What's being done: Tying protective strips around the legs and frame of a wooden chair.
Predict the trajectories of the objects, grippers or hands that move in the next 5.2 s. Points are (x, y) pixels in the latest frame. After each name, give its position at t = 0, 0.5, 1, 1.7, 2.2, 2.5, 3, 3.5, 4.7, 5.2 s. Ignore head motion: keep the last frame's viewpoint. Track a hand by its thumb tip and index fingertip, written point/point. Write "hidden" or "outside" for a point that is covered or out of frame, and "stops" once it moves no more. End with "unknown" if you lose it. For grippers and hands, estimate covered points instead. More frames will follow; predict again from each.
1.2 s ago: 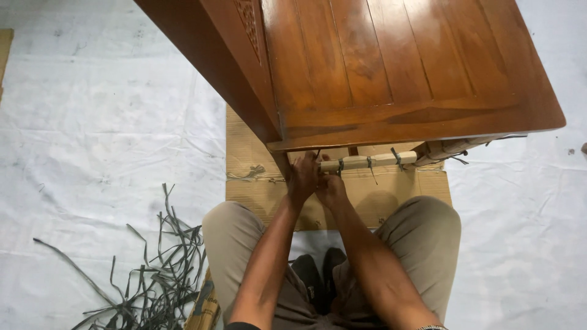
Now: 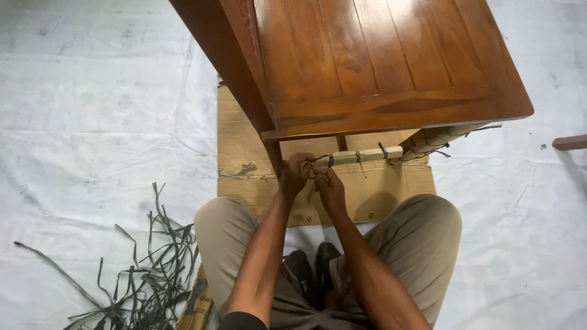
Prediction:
left hand: (311, 164)/(314, 161) (312, 166)/(316, 164) (312, 163)/(315, 161) (311, 165)/(312, 165) (308, 162)/(308, 164) (304, 154)/(303, 159) (301, 152)/(303, 157) (309, 161)/(306, 165) (308, 163)/(311, 162) (309, 162)/(312, 162)
right hand: (317, 180)/(313, 170) (316, 168)/(316, 166) (317, 167)/(317, 167) (317, 164)/(318, 172) (318, 163)/(318, 169) (313, 167)/(315, 169) (312, 175)/(313, 177) (314, 168)/(311, 164) stops

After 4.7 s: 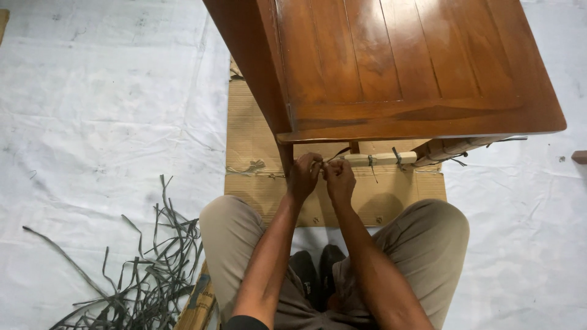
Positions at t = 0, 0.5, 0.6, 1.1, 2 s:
right hand: (325, 163)/(331, 166) (323, 166)/(323, 164) (323, 166)/(324, 165) (322, 167)/(322, 170) (319, 171)/(321, 172)

